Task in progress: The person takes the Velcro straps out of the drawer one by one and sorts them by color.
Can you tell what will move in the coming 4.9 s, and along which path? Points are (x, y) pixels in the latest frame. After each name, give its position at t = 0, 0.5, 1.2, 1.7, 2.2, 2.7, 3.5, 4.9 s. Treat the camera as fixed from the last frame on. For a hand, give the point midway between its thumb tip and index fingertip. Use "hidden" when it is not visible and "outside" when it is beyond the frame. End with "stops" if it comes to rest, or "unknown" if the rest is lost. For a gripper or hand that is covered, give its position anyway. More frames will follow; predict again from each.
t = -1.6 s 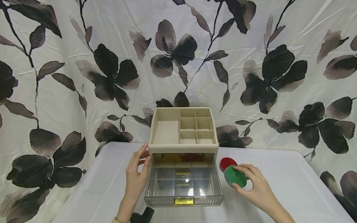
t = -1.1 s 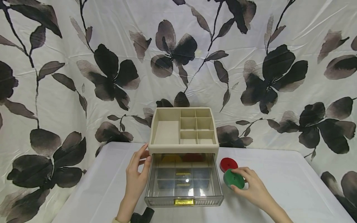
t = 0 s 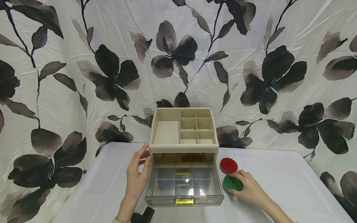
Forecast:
right hand: (223, 181) (223, 182) (222, 182) (221, 185) (216, 194) (219, 200) (189, 210) (179, 199)

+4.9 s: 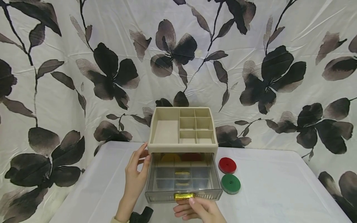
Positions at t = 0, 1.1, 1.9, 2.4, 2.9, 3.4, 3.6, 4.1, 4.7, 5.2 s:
clear drawer with gold handle: (184, 177) (183, 170) (182, 165) (182, 162) stops
right hand: (177, 199) (176, 178) (175, 166) (175, 161) (175, 159) (175, 166) (175, 171) (175, 175) (175, 171) (174, 171)

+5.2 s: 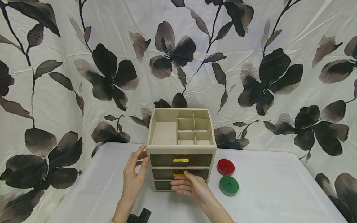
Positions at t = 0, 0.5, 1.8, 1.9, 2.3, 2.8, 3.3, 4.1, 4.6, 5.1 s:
clear drawer with gold handle: (181, 174) (181, 175) (180, 180) (180, 181) (181, 184) (181, 187) (181, 190) (180, 193) stops
right hand: (173, 173) (173, 173) (175, 185) (175, 186) (175, 192) (176, 200) (176, 208) (173, 216) (173, 217) outside

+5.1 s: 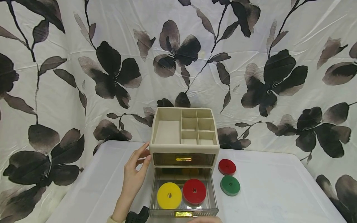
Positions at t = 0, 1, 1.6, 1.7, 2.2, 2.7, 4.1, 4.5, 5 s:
red Velcro roll: (195, 191) (195, 191) (195, 191) (195, 191) (195, 191) (194, 192) (195, 190) (196, 189) (203, 189)
right hand: outside (194, 212) (189, 190) (187, 191) (183, 194) (183, 193) (185, 193) (186, 190) (192, 189)

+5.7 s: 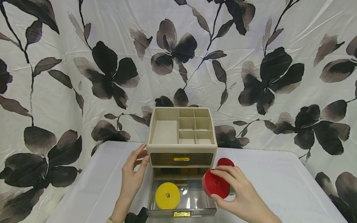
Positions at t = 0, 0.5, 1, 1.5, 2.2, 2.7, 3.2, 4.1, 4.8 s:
red Velcro roll: (216, 184) (232, 180) (240, 173) (244, 170) stops
right hand: (205, 184) (221, 178) (231, 170) (235, 166) (237, 165) (237, 165) (236, 164) (237, 163) (229, 166)

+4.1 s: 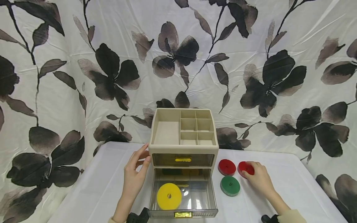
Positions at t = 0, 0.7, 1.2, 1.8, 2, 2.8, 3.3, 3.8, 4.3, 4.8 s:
right hand: (239, 166) (231, 169) (224, 177) (204, 187) (196, 190) (175, 191) (167, 195) (161, 202) stops

